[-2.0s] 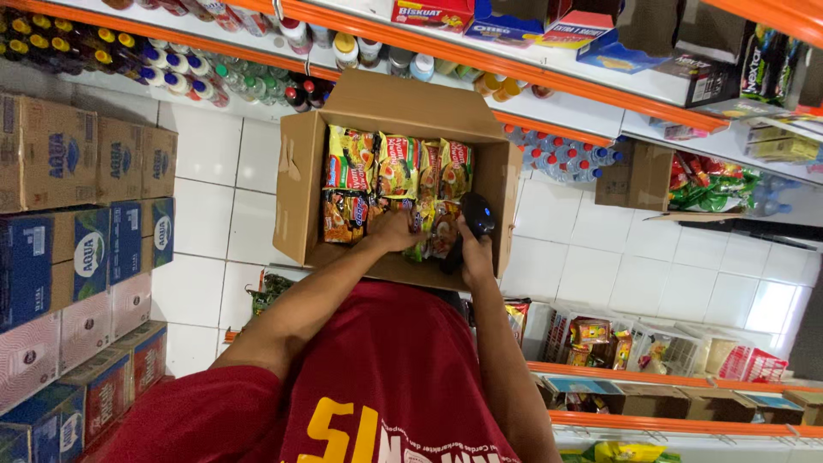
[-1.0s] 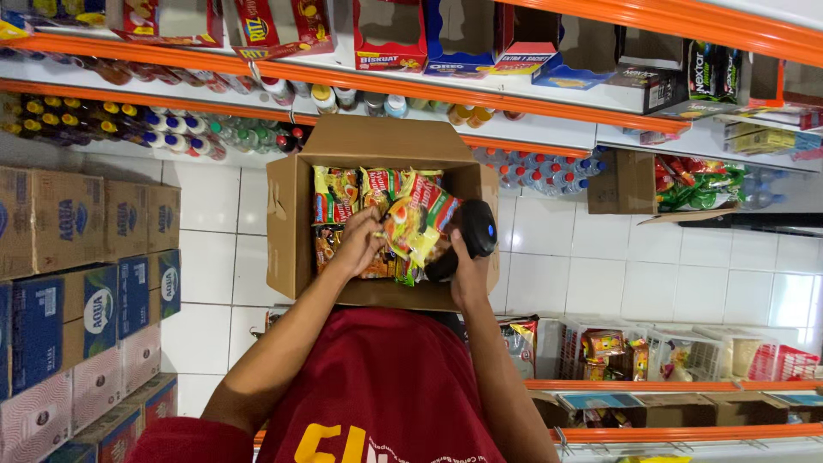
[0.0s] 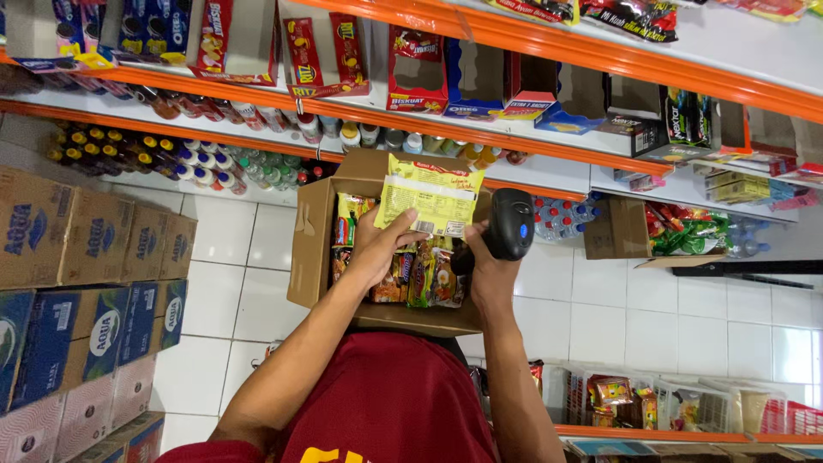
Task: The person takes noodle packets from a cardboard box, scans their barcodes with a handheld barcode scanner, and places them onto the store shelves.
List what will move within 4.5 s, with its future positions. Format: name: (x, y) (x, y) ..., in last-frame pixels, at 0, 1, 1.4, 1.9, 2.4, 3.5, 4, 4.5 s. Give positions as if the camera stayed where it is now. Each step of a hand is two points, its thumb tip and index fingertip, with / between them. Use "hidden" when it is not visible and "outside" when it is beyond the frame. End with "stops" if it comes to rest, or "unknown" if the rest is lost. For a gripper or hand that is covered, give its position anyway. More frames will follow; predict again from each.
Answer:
black handheld barcode scanner: (509, 225) (455, 251) (526, 184) (546, 87) (560, 32) (555, 84) (458, 223) (464, 237)
yellow Ayam Bawang noodle packet: (430, 197) (436, 171) (459, 157) (466, 75) outside outside stops
yellow Ayam Bawang noodle packet: (350, 219) (350, 219) (350, 219) (350, 219) (350, 219) hidden (378, 210) (382, 212)
left hand: (411, 212)/(416, 205) (417, 192)/(422, 181) (442, 185)/(431, 150) (443, 112)/(445, 51) (481, 1)/outside (463, 53)/(463, 26) (398, 236)/(383, 223) (387, 234)/(380, 222)
right hand: (467, 231)/(482, 223) (428, 265)/(434, 261) (466, 195)/(488, 172) (505, 93)/(521, 70) (520, 30)/(531, 25) (507, 80)/(538, 51) (440, 234)/(444, 230) (449, 243)/(454, 236)

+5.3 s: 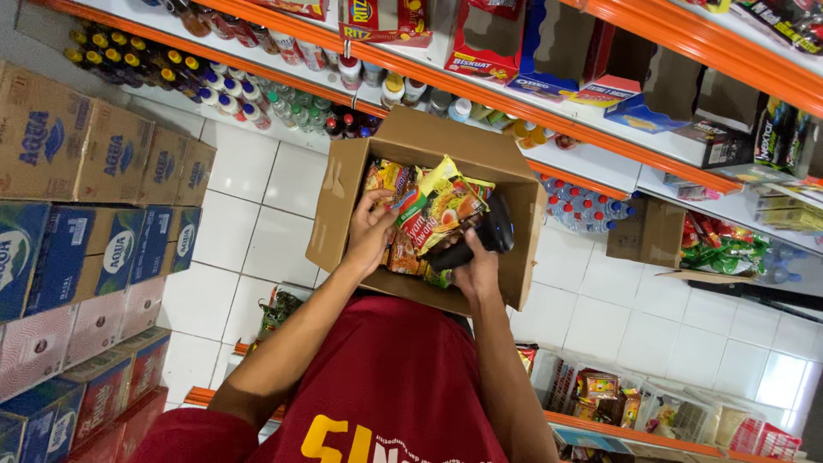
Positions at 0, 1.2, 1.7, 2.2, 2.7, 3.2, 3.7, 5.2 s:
black handheld barcode scanner: (494, 229) (530, 228) (476, 246) (503, 239) (624, 166) (696, 51) outside (496, 202)
yellow Ayam Bawang noodle packet: (438, 206) (455, 193) (457, 164) (472, 164) (579, 124) outside outside hidden
left hand: (397, 212)/(392, 191) (421, 198)/(433, 194) (419, 175)/(435, 168) (450, 187)/(449, 167) (527, 199)/(547, 139) (537, 31)/outside outside (410, 170)/(409, 170)
right hand: (467, 229)/(470, 217) (486, 228)/(504, 218) (450, 258)/(456, 250) (468, 247)/(484, 231) (544, 158)/(592, 125) (644, 36)/(670, 19) outside (473, 201)/(482, 196)

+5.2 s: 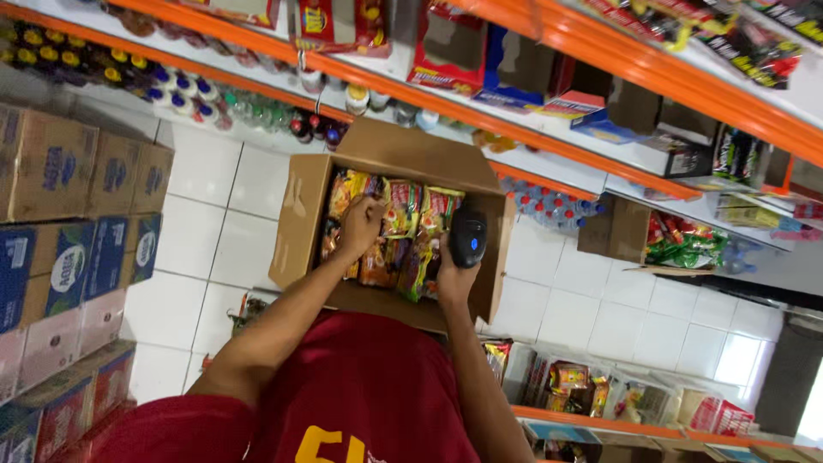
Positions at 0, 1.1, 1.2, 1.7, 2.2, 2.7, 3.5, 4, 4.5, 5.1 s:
black handheld barcode scanner: (468, 237) (473, 253) (483, 258) (546, 277) (583, 265) (556, 268) (397, 301) (401, 292) (452, 281) (559, 168)
yellow Ayam Bawang noodle packet: (401, 208) (423, 245) (437, 260) (476, 272) (515, 273) (464, 246) (407, 216) (412, 196) (414, 180) (486, 113)
left hand: (381, 203)/(381, 203) (406, 262)/(406, 236) (428, 300)/(425, 252) (431, 261)/(437, 271) (479, 273)/(477, 261) (435, 251)/(439, 240) (378, 227)/(389, 219) (382, 213)/(389, 204) (393, 210)/(393, 182) (422, 160)/(453, 92)
right hand: (445, 237)/(454, 231) (445, 258)/(455, 251) (451, 269)/(462, 257) (515, 288)/(521, 276) (544, 281)/(560, 266) (519, 277)/(527, 268) (365, 309)/(376, 300) (374, 302)/(382, 293) (408, 277)/(431, 260) (526, 154)/(525, 118)

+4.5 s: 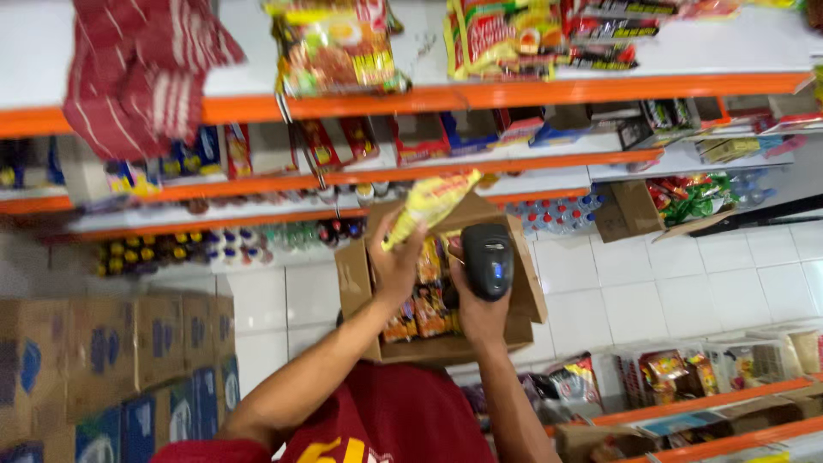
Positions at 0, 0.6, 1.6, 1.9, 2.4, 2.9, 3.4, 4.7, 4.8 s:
black handheld barcode scanner: (486, 260) (521, 143) (507, 50) (509, 48) (511, 213) (469, 237) (447, 245) (506, 249) (497, 247)
yellow Ayam Bawang noodle packet: (430, 207) (463, 141) (466, 4) (467, 8) (477, 44) hidden hidden hidden hidden
left hand: (422, 227)/(415, 211) (429, 168)/(431, 114) (449, 8)/(436, 1) (454, 8)/outside (433, 232)/(431, 221) (425, 293)/(422, 282) (424, 288)/(414, 260) (467, 276)/(439, 220) (476, 283)/(449, 225)
right hand: (452, 269)/(465, 251) (494, 142)/(485, 124) (485, 61)/(505, 28) (486, 59)/(513, 25) (487, 215)/(493, 210) (461, 250)/(467, 248) (446, 261)/(446, 253) (478, 261)/(487, 241) (473, 262)/(479, 243)

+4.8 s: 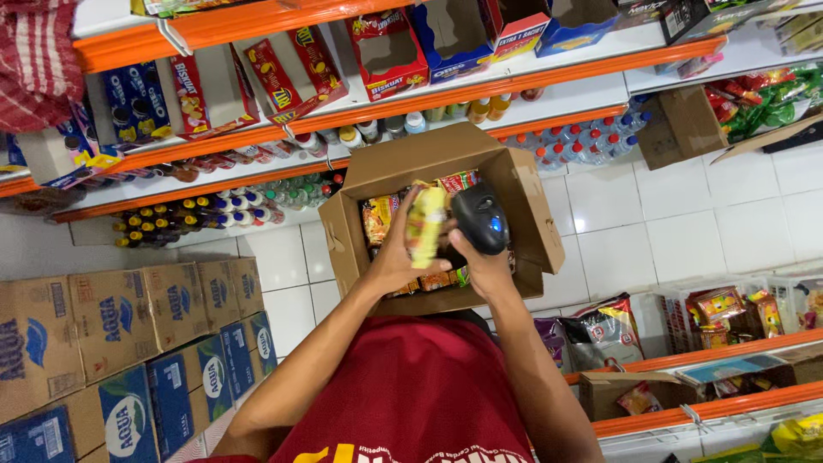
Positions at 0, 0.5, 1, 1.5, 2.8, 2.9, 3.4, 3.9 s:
black handheld barcode scanner: (480, 219) (469, 216) (491, 222) (442, 247) outside outside outside outside
yellow Ayam Bawang noodle packet: (427, 226) (403, 196) (413, 171) (410, 171) outside outside outside outside
left hand: (443, 267)/(417, 195) (403, 211)/(409, 198) (392, 191)/(414, 179) (390, 191)/(417, 180) outside outside outside outside
right hand: (450, 237)/(459, 214) (436, 240)/(448, 214) (462, 237)/(468, 229) (418, 266)/(425, 260) outside outside outside outside

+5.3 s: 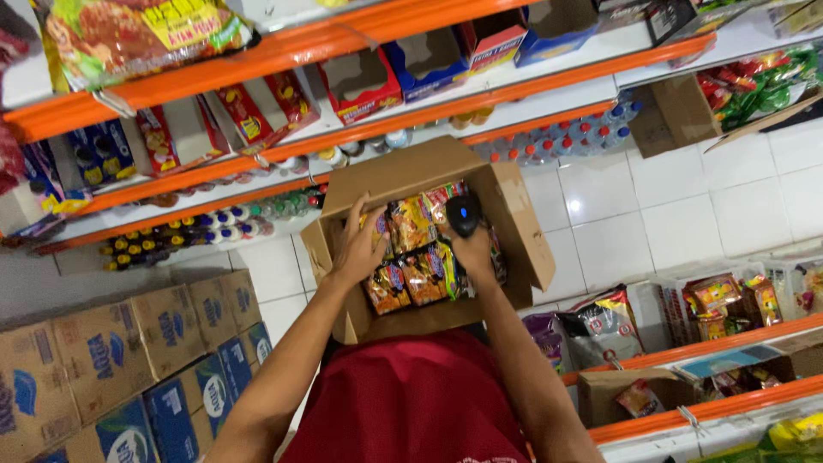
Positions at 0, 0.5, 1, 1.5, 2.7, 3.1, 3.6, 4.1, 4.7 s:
black handheld barcode scanner: (462, 213) (456, 194) (461, 209) (476, 221) (474, 246) (430, 266) (462, 231) (512, 82) outside
yellow Ayam Bawang noodle packet: (445, 201) (443, 204) (425, 219) (406, 216) (401, 190) (402, 186) (384, 176) (405, 64) outside
left hand: (387, 235)/(384, 208) (391, 240)/(391, 220) (428, 265)/(426, 221) (380, 228)/(397, 222) (374, 214)/(388, 199) (373, 211)/(385, 194) (385, 210)/(368, 180) (376, 139)/(365, 89) (371, 12)/outside
right hand: (446, 226)/(451, 221) (449, 212)/(457, 206) (450, 224)/(446, 217) (447, 240)/(454, 224) (446, 264)/(450, 261) (405, 284)/(414, 272) (421, 244)/(435, 213) (474, 88)/(462, 62) outside

